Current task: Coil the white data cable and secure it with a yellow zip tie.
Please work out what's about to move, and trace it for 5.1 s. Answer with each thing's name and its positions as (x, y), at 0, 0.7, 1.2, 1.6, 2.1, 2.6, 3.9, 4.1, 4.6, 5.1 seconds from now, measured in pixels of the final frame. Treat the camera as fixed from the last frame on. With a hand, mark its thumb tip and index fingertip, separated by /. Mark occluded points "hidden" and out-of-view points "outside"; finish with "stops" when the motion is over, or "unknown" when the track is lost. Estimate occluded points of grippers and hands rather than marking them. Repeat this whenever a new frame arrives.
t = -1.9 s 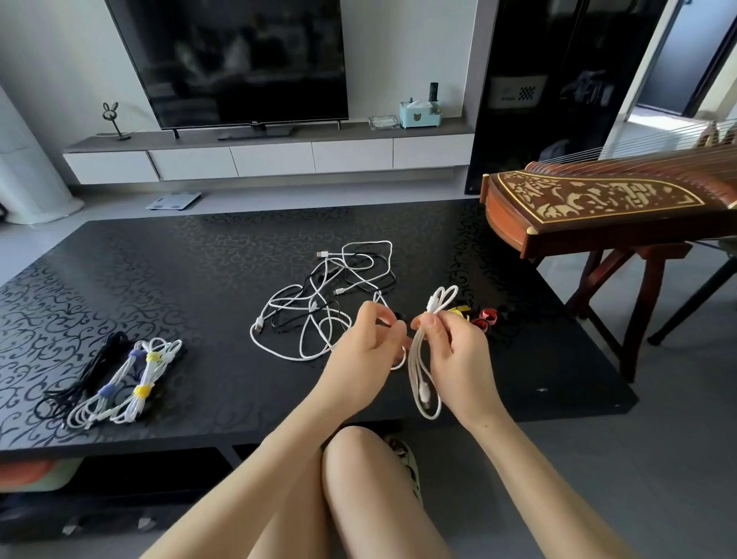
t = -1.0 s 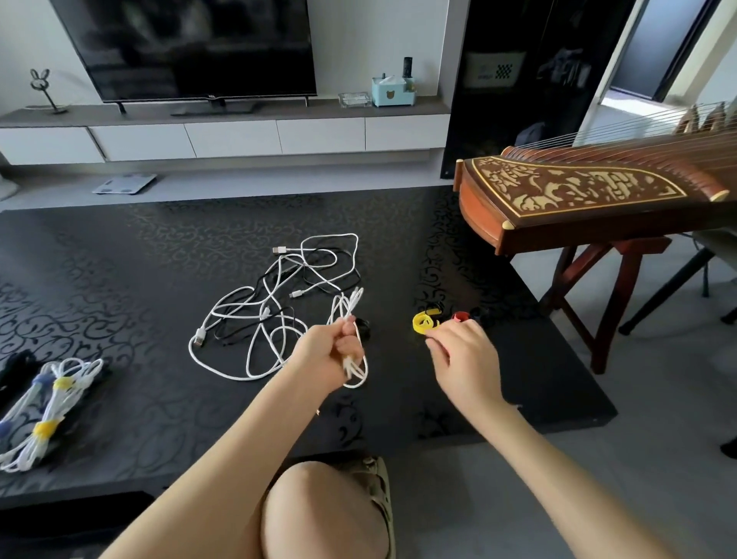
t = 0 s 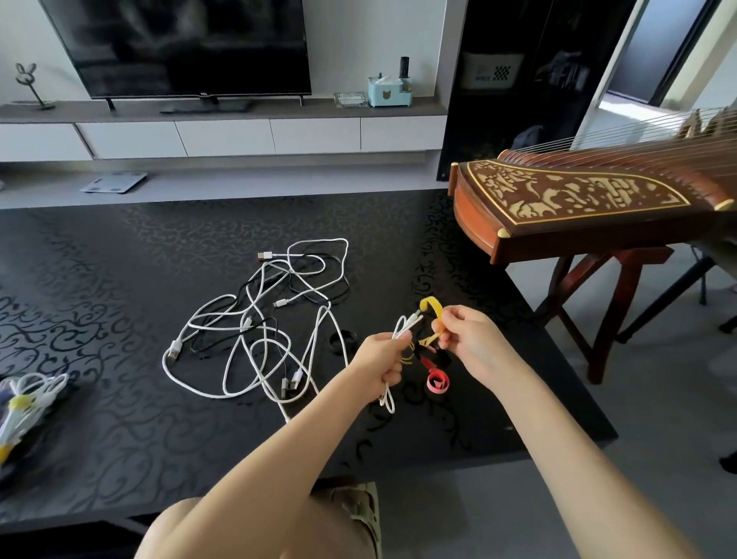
thin white data cable: (394, 357) (384, 342) (388, 343) (369, 343) (311, 380) (257, 417) (311, 382) (339, 387) (329, 415) (312, 445)
yellow cable tie: (421, 342) (399, 332) (417, 330) (400, 328) (346, 348) (245, 385) (268, 402) (299, 409) (325, 389) (279, 442)
yellow cable tie: (432, 305) (458, 330) (419, 351) (413, 348) (403, 362) (379, 394) stops
left hand: (410, 336)/(402, 346) (392, 324)/(389, 326) (402, 326)/(399, 330) (383, 320)/(385, 328) (347, 361)/(329, 367) (262, 352)/(271, 421) (307, 349)/(286, 381) (346, 357)/(305, 397) (333, 364)/(328, 398) (307, 382)/(304, 431)
right hand: (440, 314)/(431, 318) (469, 331)/(466, 333) (435, 297)/(432, 312) (445, 323)/(447, 341) (347, 370)/(354, 380) (260, 388)/(249, 388) (368, 366)/(344, 385) (371, 334)/(359, 337) (364, 313)/(356, 327) (335, 345)/(316, 371)

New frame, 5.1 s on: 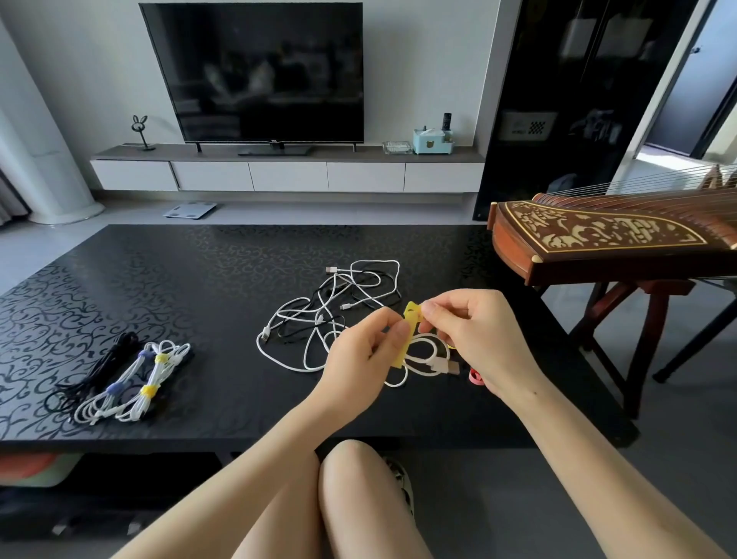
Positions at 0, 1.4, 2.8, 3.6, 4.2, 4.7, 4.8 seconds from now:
thin white data cable: (409, 357) (418, 364) (386, 344) (389, 356) (384, 357) (400, 362) (409, 355)
yellow cable tie: (407, 331) (421, 334) (396, 382) (403, 343) (399, 340) (416, 362) (423, 362)
left hand: (405, 322)/(407, 346) (418, 348)/(405, 348) (393, 338)/(394, 342) (403, 356)/(396, 366) (393, 344)/(403, 346) (397, 347)/(399, 360) (392, 353)/(399, 363)
right hand: (422, 302)/(411, 315) (431, 316)/(426, 330) (395, 423)/(399, 426) (432, 331)/(428, 342) (399, 341)/(396, 352) (413, 365)/(403, 379) (415, 362)/(404, 369)

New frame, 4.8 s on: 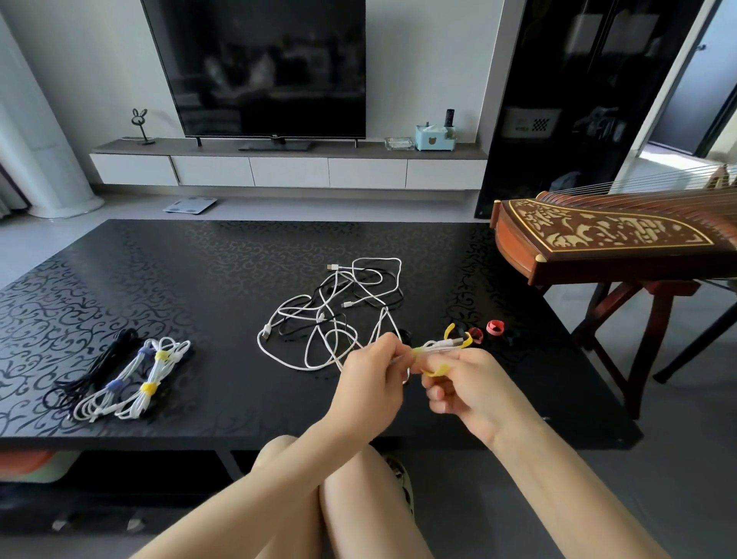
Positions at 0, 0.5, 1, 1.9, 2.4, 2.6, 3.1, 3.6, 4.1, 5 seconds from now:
thin white data cable: (412, 356) (414, 358) (397, 367) (412, 353) (403, 348) (402, 361) (402, 360) (412, 355) (417, 357) (240, 355)
yellow cable tie: (427, 363) (418, 351) (410, 337) (418, 347) (417, 335) (417, 338) (419, 333) (427, 336) (430, 341) hidden
left hand: (395, 354)/(403, 364) (410, 362)/(403, 368) (410, 348)/(417, 363) (397, 353)/(402, 364) (410, 344)/(409, 355) (412, 348)/(418, 354) (417, 340)/(414, 353) (403, 337)/(419, 366) (395, 374)/(404, 373) (225, 371)/(227, 378)
right hand: (419, 363)/(408, 370) (427, 354)/(411, 373) (428, 339)/(410, 343) (420, 349)/(414, 384) (450, 330)/(425, 357) (442, 352)/(443, 323) (414, 337)/(403, 343) (426, 337)/(415, 333) (429, 339)/(423, 352) (251, 334)/(248, 358)

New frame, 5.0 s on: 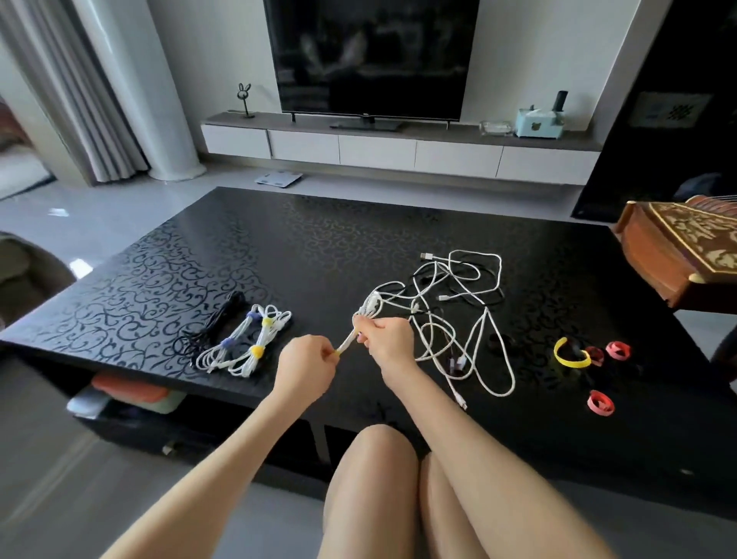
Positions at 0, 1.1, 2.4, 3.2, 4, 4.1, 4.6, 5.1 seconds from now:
thin white data cable: (350, 338) (288, 341) stops
thick white data cable: (417, 290) (428, 286) (493, 158) (427, 247) (412, 153) (407, 123) (404, 220) (420, 257)
left hand: (331, 350)/(331, 357) (398, 313)/(393, 279) (466, 178)/(489, 195) (417, 167)/(441, 210) (337, 145)/(355, 193) (331, 129)/(354, 175) (373, 166)/(402, 208) (411, 171)/(455, 229)
right hand: (358, 317)/(355, 342) (440, 282)/(435, 286) (546, 173)/(521, 180) (438, 281)/(439, 307) (487, 37)/(471, 71) outside/(466, 5) (428, 167)/(426, 196) (437, 182)/(441, 211)

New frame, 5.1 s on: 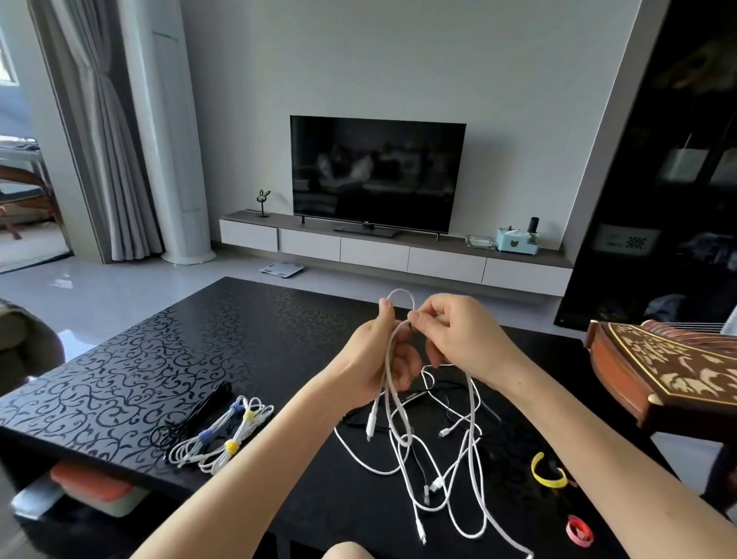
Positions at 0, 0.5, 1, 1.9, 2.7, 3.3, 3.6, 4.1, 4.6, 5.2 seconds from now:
thick white data cable: (397, 363) (383, 385) (382, 402) (394, 375) (346, 374) (413, 408) (408, 423) (410, 412) (415, 412) (463, 481)
left hand: (389, 296)/(424, 345) (426, 370)/(407, 402) (408, 363)/(393, 399) (404, 320)/(416, 349) (388, 317)/(368, 323) (423, 417)/(432, 411) (404, 425)/(421, 422) (427, 392)/(443, 397) (419, 360)/(439, 416) (489, 477)/(467, 489)
right hand: (407, 308)/(411, 331) (407, 351)/(425, 354) (425, 332)/(427, 342) (412, 323)/(400, 332) (459, 447)/(453, 457) (434, 340)/(445, 364) (425, 358)/(439, 386) (419, 350)/(420, 362) (447, 375)/(433, 368) (500, 470)/(489, 476)

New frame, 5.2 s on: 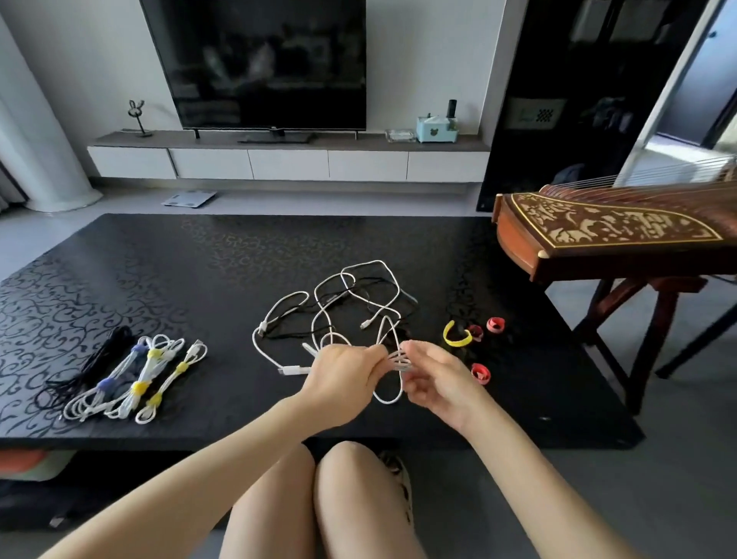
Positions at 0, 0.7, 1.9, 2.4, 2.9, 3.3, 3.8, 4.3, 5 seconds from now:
yellow cable tie: (455, 339) (457, 306) (544, 319) (461, 313) (425, 327) (417, 357) (398, 378) (391, 394) (395, 387)
thick white data cable: (368, 362) (374, 330) (449, 334) (443, 322) (411, 327) (404, 366) (387, 392) (380, 405) (386, 398)
left hand: (391, 352)/(372, 368) (380, 295)/(384, 314) (466, 339)/(460, 340) (453, 298)/(450, 334) (418, 305)/(418, 321) (418, 345)/(407, 359) (404, 372)/(386, 385) (394, 384)/(382, 401) (399, 377)/(392, 396)
right hand: (403, 344)/(394, 352) (468, 313)/(465, 320) (542, 311)/(538, 306) (468, 321)/(460, 325) (429, 356)/(425, 363) (438, 341)/(422, 338) (412, 345)/(409, 351) (406, 357)/(397, 365) (411, 351)/(406, 360)

